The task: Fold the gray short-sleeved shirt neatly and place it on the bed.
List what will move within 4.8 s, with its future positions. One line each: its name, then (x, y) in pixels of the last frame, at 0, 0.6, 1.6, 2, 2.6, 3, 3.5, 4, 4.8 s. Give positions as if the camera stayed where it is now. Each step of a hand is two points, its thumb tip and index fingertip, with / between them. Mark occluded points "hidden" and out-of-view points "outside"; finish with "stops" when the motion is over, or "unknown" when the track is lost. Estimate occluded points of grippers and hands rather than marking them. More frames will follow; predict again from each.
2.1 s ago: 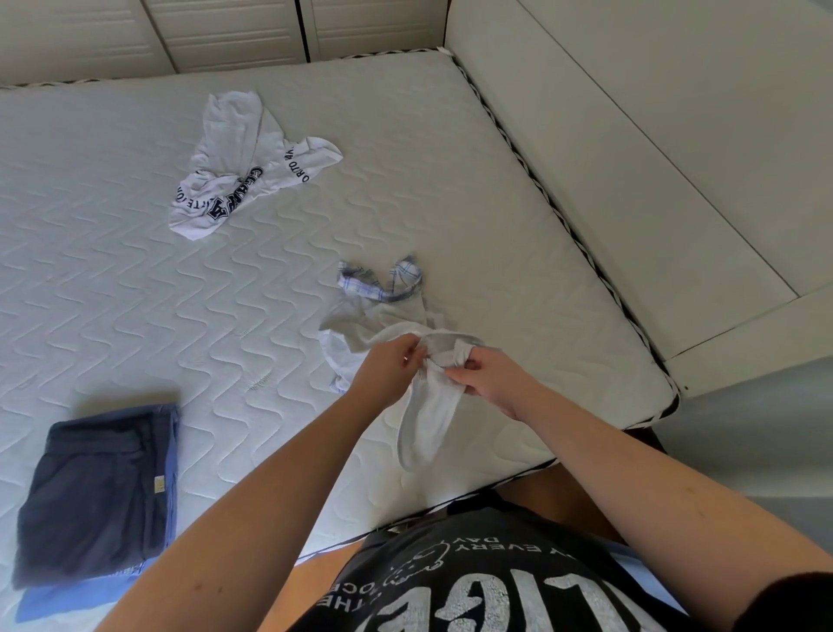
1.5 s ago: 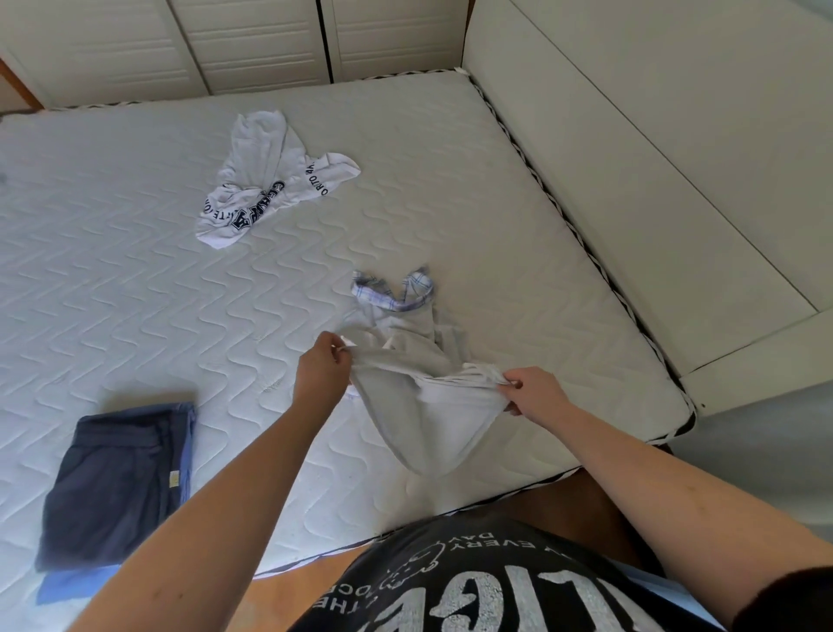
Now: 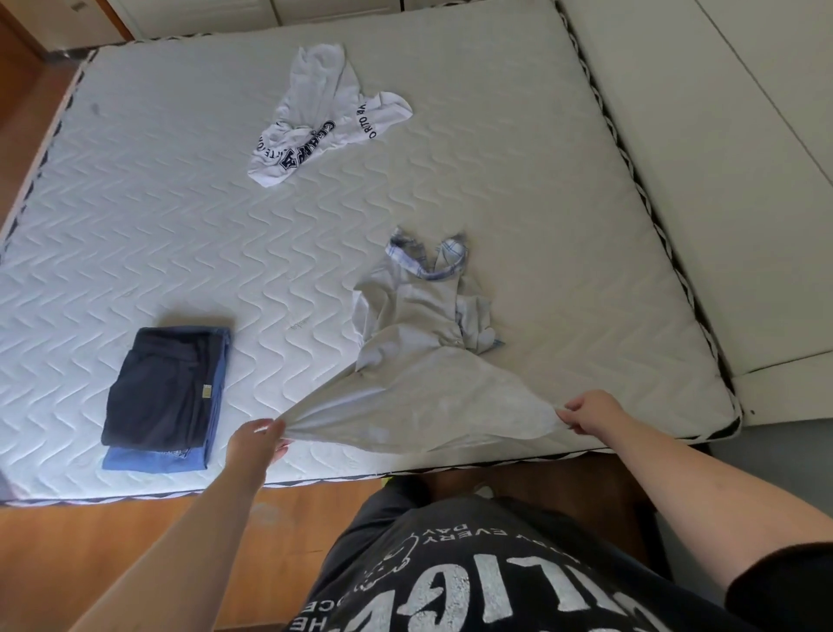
gray short-sleeved shirt with plaid collar: (419, 365) (406, 300) (411, 78) (425, 233) (433, 297) (431, 311) (435, 320) (441, 310) (441, 310)
left hand: (282, 424)/(277, 426) (261, 246)/(265, 249) (208, 14)/(215, 23) (291, 295)/(294, 304) (317, 409)/(316, 417) (319, 443)/(317, 452) (322, 464)/(316, 474) (341, 413)/(339, 406) (370, 301)/(362, 285)
right hand: (554, 412)/(564, 422) (530, 227)/(529, 228) outside (560, 280)/(557, 284) (567, 389)/(576, 398) (569, 422)/(577, 432) (577, 438)/(586, 445) (541, 401)/(549, 382) (402, 294)/(402, 274)

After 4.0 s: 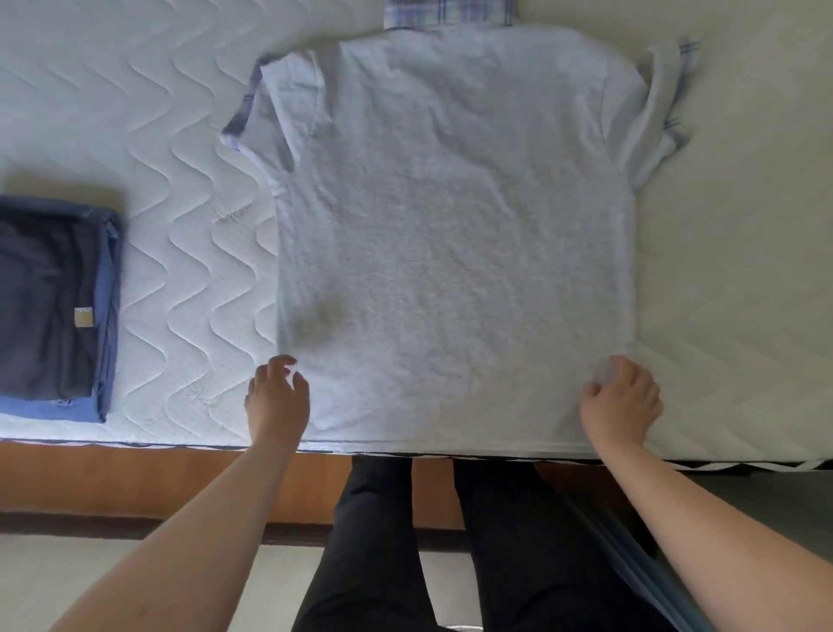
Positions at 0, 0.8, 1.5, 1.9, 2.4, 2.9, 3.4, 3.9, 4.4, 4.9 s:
gray short-sleeved shirt with plaid collar: (456, 235) (456, 235) (456, 235) (456, 235) (464, 202) (427, 169) (454, 197) (454, 203) (464, 215) (464, 215)
left hand: (295, 375)/(293, 362) (352, 191)/(341, 159) (356, 196)/(347, 163) (318, 162)/(330, 155) (280, 121)/(274, 95) (201, 81)/(209, 101) (226, 128)/(229, 168) (254, 162)/(252, 158) (258, 192)/(240, 192) (302, 81)/(292, 78)
right hand: (597, 393)/(614, 365) (407, 185)/(410, 148) (344, 110)/(356, 66) (346, 110)/(342, 70) (351, 111)/(343, 72) stops

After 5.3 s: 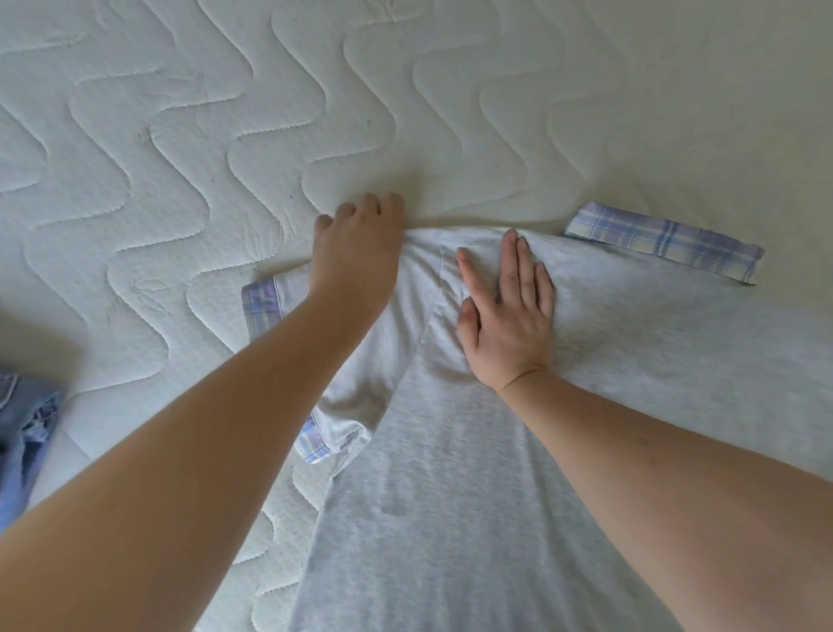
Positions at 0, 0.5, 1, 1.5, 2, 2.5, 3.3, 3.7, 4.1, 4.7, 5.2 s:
gray short-sleeved shirt with plaid collar: (586, 489) (583, 489) (579, 491) (578, 490) (582, 490) (573, 506) (573, 506) (577, 491) (636, 513) (610, 502) (639, 507)
left hand: (367, 232)/(383, 217) (385, 274)/(367, 243) (460, 224)/(440, 221) (397, 253)/(379, 256) (317, 293)/(285, 289) (349, 340)/(355, 303) (770, 436)/(794, 383) (830, 421)/outside (818, 417)/(829, 363) (814, 413)/(823, 360) (802, 412)/(813, 357)
right hand: (473, 299)/(470, 248) (473, 299)/(477, 247) (472, 301)/(482, 247) (473, 300)/(480, 248) (474, 303)/(477, 249) (472, 304)/(474, 250) (791, 456)/(824, 415) outside outside outside outside

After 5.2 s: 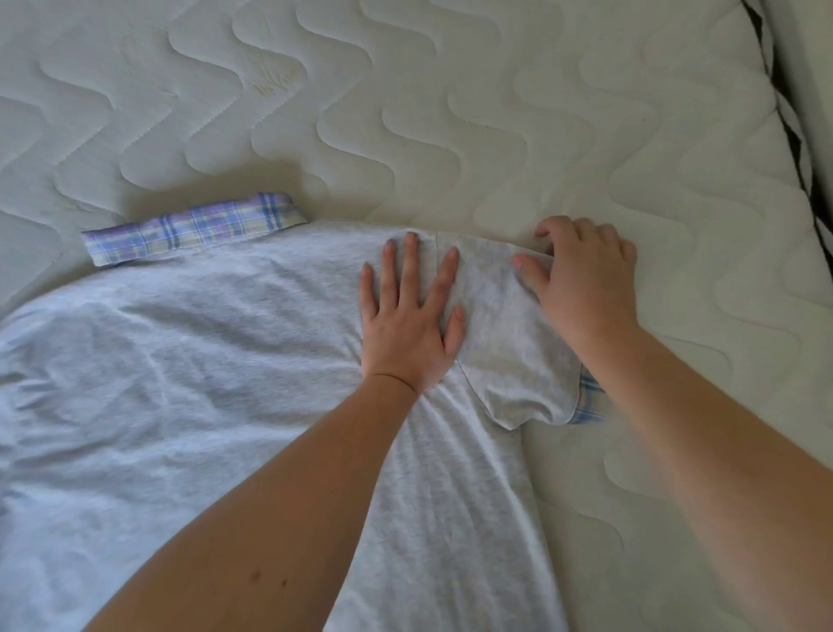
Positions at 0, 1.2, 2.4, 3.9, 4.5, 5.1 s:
gray short-sleeved shirt with plaid collar: (254, 495) (236, 532) (238, 511) outside (230, 570) (228, 563)
left hand: (456, 306)/(438, 249) (465, 310)/(445, 249) (465, 308)/(446, 248) (432, 276)/(457, 263) (165, 328)/(287, 339) (209, 359)/(213, 355)
right hand: (517, 257)/(547, 238) (564, 437)/(610, 398) (488, 422)/(534, 377) (570, 360)/(582, 371) (272, 458)/(259, 393) (360, 545)/(385, 461)

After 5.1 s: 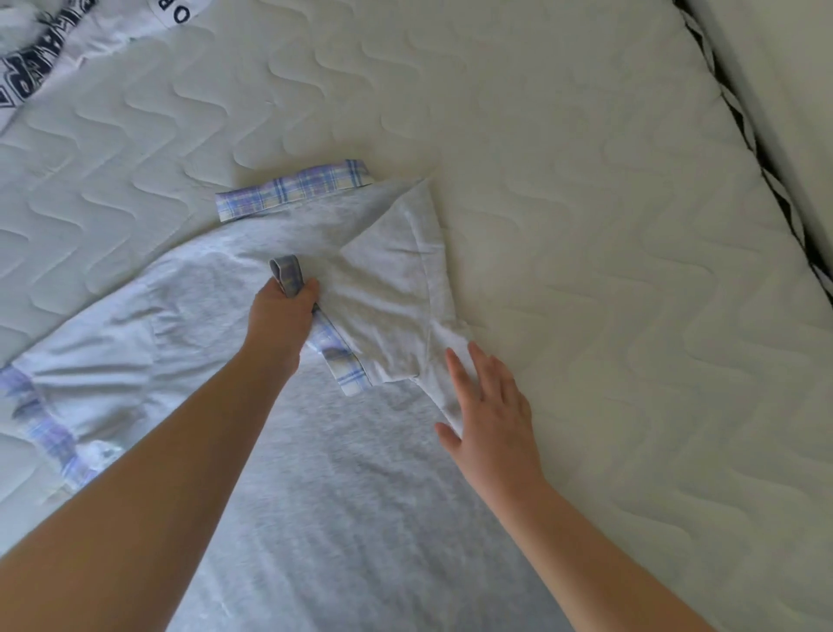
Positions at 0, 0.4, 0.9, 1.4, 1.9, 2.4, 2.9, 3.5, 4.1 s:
gray short-sleeved shirt with plaid collar: (332, 443) (330, 433) (321, 424) (332, 423) (344, 432) (346, 426) (332, 431) (328, 439) (325, 439)
left hand: (316, 281)/(318, 279) (411, 227)/(386, 200) (417, 209)/(408, 190) (447, 377)/(443, 393) (539, 463)/(511, 423) (478, 469)/(477, 473) (458, 515)/(456, 518) (462, 558)/(443, 547) (429, 403)/(430, 417)
right hand: (436, 429)/(455, 352) (457, 449)/(479, 382) (463, 451)/(480, 440) (515, 519)/(531, 455) (571, 626)/(588, 599) outside outside (546, 627)/(570, 631) (479, 421)/(497, 407)

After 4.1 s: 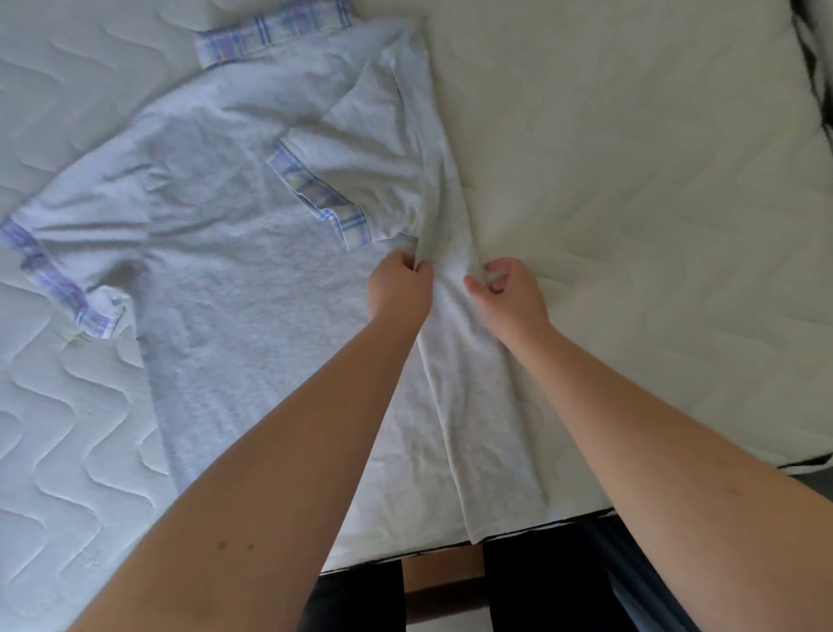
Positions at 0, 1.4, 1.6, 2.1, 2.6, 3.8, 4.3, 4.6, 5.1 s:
left hand: (420, 262)/(420, 276) (324, 179)/(315, 178) (294, 161)/(257, 145) (407, 56)/(416, 42) (413, 43)/(414, 47) (312, 127)/(316, 109) (392, 173)/(397, 174) (396, 175)/(403, 173) (421, 221)/(434, 211)
right hand: (467, 280)/(486, 271) (447, 187)/(459, 200) (441, 161)/(458, 174) (432, 142)/(447, 147) (436, 147)/(445, 156) (411, 192)/(408, 172) (415, 101)/(398, 107) (365, 79)/(384, 74) (389, 65)/(389, 63)

